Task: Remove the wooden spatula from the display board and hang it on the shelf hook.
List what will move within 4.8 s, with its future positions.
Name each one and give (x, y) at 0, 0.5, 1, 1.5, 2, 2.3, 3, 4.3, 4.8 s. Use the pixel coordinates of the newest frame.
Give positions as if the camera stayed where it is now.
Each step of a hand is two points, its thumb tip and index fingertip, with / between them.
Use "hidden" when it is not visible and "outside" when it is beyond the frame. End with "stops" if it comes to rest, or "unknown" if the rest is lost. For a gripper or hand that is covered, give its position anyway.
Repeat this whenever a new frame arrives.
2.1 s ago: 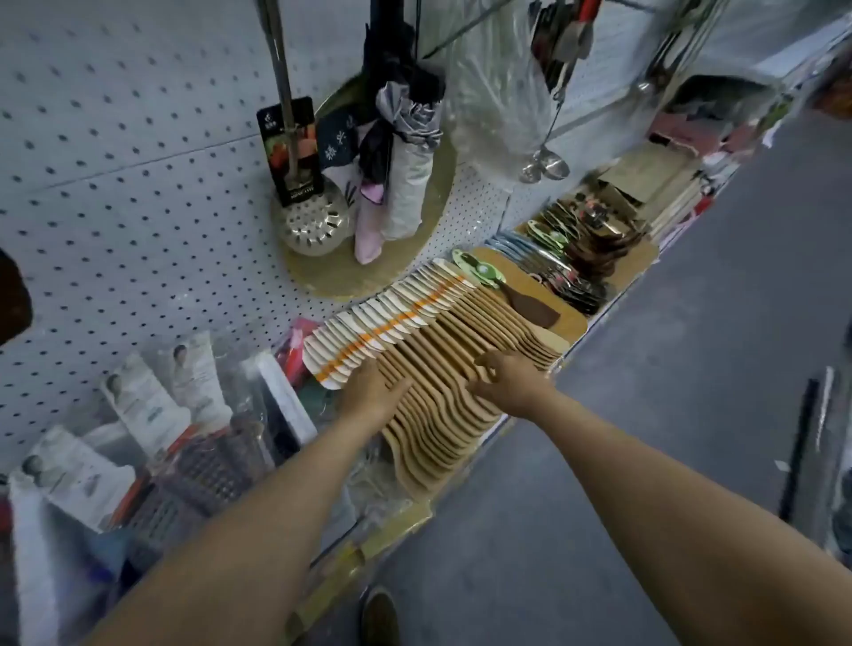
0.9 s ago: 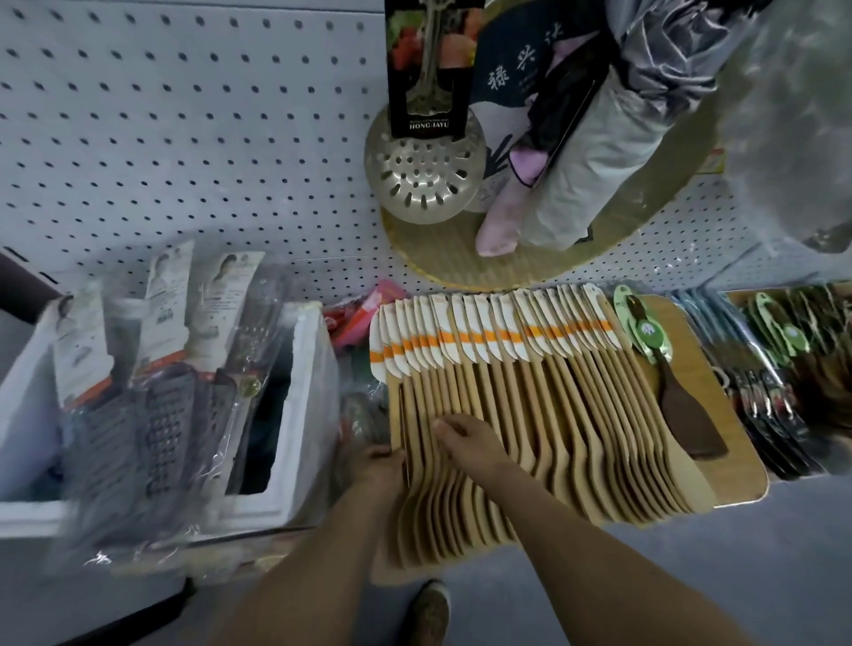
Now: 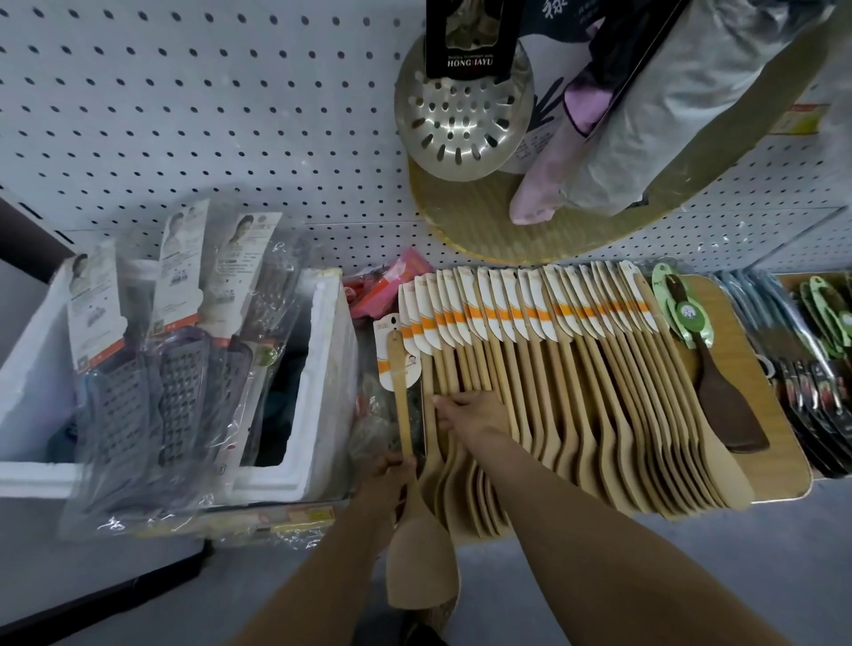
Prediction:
light wooden spatula with label: (406, 457) (404, 460) (405, 460) (401, 457) (395, 468) (393, 482) (371, 484) outside outside
light wooden spatula with label: (430, 410) (430, 410) (428, 414) (435, 418) (437, 435) (442, 440) (452, 457) outside outside
left hand: (412, 466)/(417, 471) (410, 463)/(412, 465) (409, 455)/(409, 463) (405, 453)/(408, 453) (401, 460)/(402, 457) (398, 474)/(401, 473) (374, 492)/(373, 496) outside outside
right hand: (435, 400)/(439, 403) (431, 403)/(431, 407) (431, 404)/(435, 405) (431, 415)/(436, 411) (431, 431)/(425, 428) (432, 426)/(426, 424) (439, 446)/(432, 443) outside outside

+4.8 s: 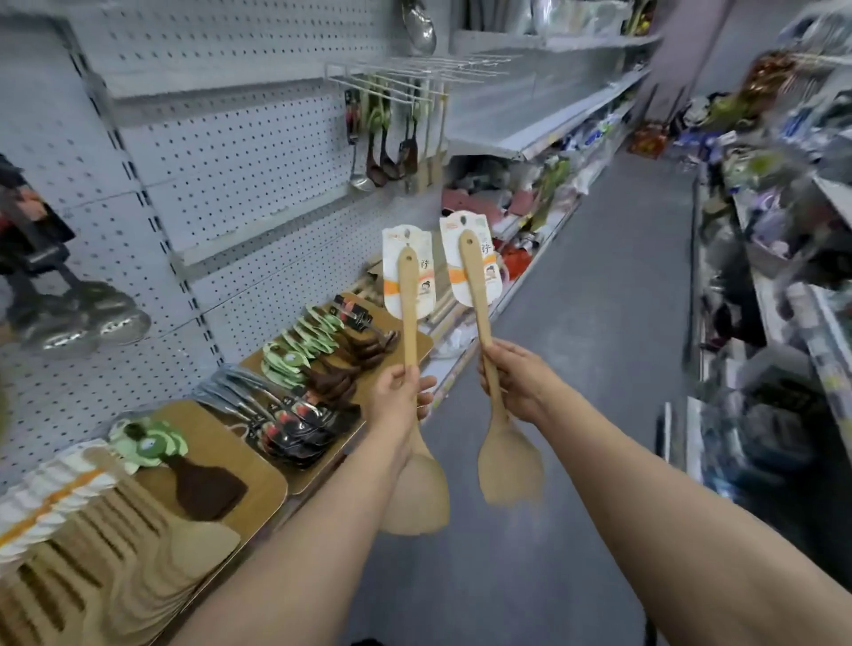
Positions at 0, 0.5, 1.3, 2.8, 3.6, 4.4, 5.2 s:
light wooden spatula with label: (411, 377) (472, 247) (510, 181) (488, 167) (498, 155) (494, 149) (469, 142)
light wooden spatula with label: (489, 360) (531, 240) (552, 163) (496, 135) (511, 124) hidden hidden
left hand: (412, 369)/(417, 369) (478, 234)/(484, 239) (526, 164)/(524, 164) (508, 152)/(504, 153) (517, 142)/(515, 143) (507, 139)/(506, 139) (478, 133)/(477, 134)
right hand: (481, 351)/(477, 348) (527, 223)/(523, 232) (547, 151)/(547, 156) (495, 131)/(492, 136) (507, 89)/(501, 97) (494, 85)/(494, 89) (471, 80)/(472, 82)

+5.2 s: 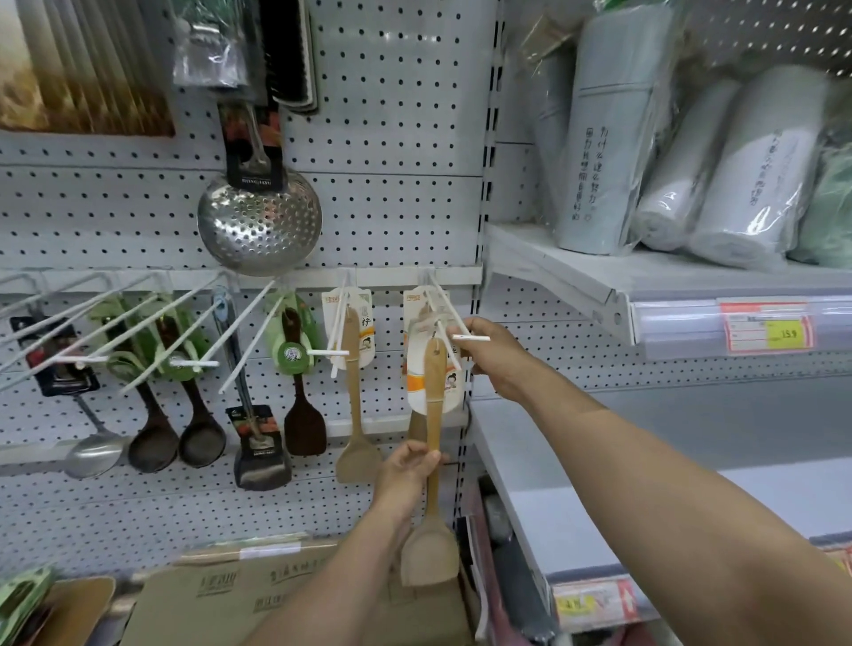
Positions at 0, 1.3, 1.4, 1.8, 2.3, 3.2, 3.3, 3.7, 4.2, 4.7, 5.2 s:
light wooden spatula with label: (433, 456) (436, 412) (431, 410) (431, 410) (431, 410) hidden hidden hidden hidden hidden hidden
left hand: (437, 452)/(436, 453) (425, 433)/(421, 426) (413, 443)/(404, 432) (204, 493)/(185, 452) outside outside outside outside outside outside outside
right hand: (450, 329)/(447, 335) (450, 332)/(456, 329) (450, 360)/(457, 356) (279, 473)/(292, 420) outside outside outside outside outside outside outside

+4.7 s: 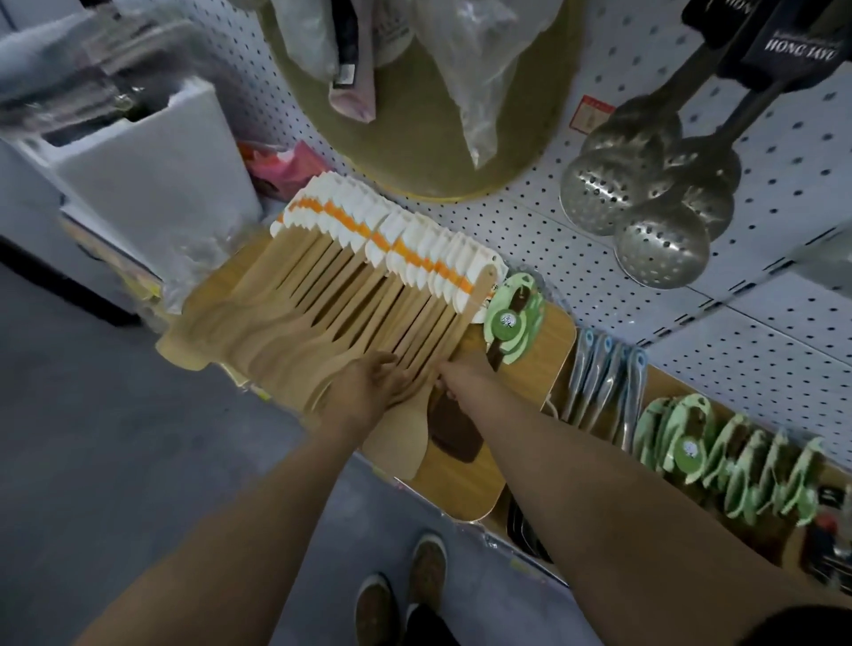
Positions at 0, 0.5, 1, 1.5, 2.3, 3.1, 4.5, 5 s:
light wooden spatula with label: (438, 365) (480, 369) (501, 393) (651, 519) hidden hidden hidden hidden
light wooden spatula with label: (419, 361) (434, 361) (436, 370) (534, 501) outside hidden hidden hidden
left hand: (405, 371)/(395, 358) (442, 364)/(430, 356) (446, 373)/(428, 372) (545, 482)/(544, 480) outside unknown
right hand: (437, 361)/(441, 365) (473, 363)/(472, 368) (494, 376)/(488, 385) (650, 515)/(639, 502) unknown

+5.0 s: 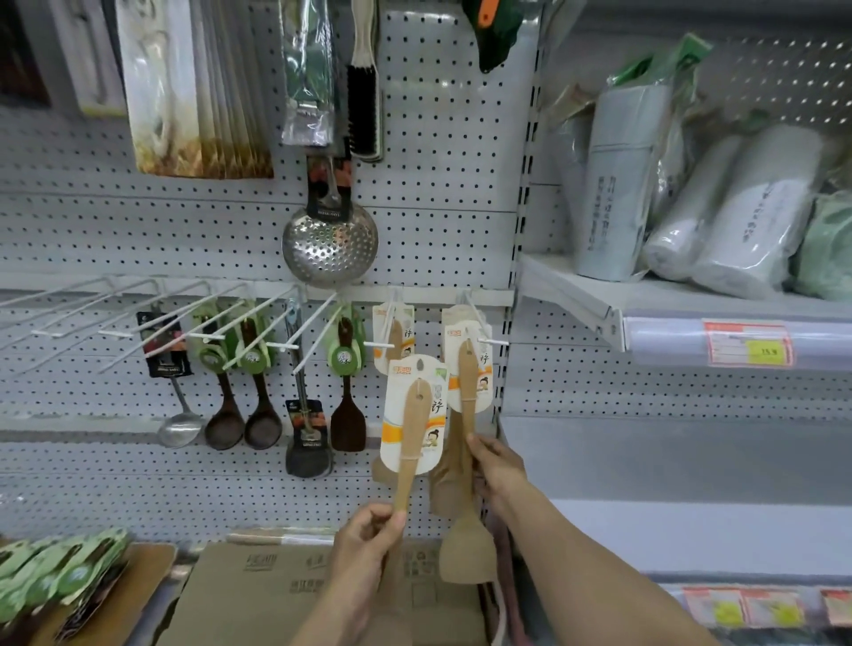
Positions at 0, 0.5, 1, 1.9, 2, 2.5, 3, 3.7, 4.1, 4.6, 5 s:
light wooden spatula with label: (401, 506) (430, 521) (464, 519) (460, 443) (461, 441) (464, 441) (452, 421) (452, 421) hidden hidden hidden
left hand: (404, 517)/(404, 525) (437, 530)/(438, 537) (472, 525)/(472, 529) (462, 449)/(462, 455) (464, 447)/(462, 451) (459, 443)/(454, 438) (302, 445)/(279, 405) outside outside outside outside
right hand: (467, 439)/(465, 443) (485, 381)/(476, 391) (493, 379)/(496, 387) (486, 348)/(486, 351) (485, 345)/(485, 350) (482, 365)/(501, 361) (358, 449)/(368, 397) outside outside outside outside

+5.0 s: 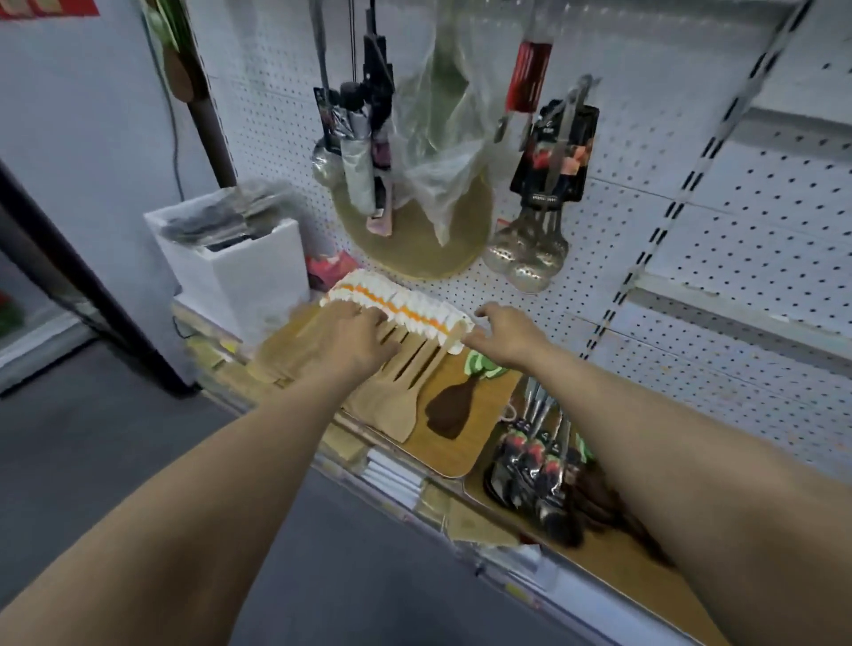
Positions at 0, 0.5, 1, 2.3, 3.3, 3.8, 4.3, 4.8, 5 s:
light wooden spatula with label: (421, 381) (421, 381) (426, 375) (584, 474) hidden hidden hidden hidden outside
light wooden spatula with label: (409, 376) (409, 376) (414, 370) (508, 417) outside outside outside outside outside
left hand: (398, 343)/(382, 317) (407, 362)/(396, 350) (414, 361)/(410, 356) (512, 411)/(514, 410) outside outside outside outside outside
right hand: (460, 336)/(478, 313) (432, 358)/(447, 361) (427, 362)/(428, 366) (591, 460)/(583, 462) unknown

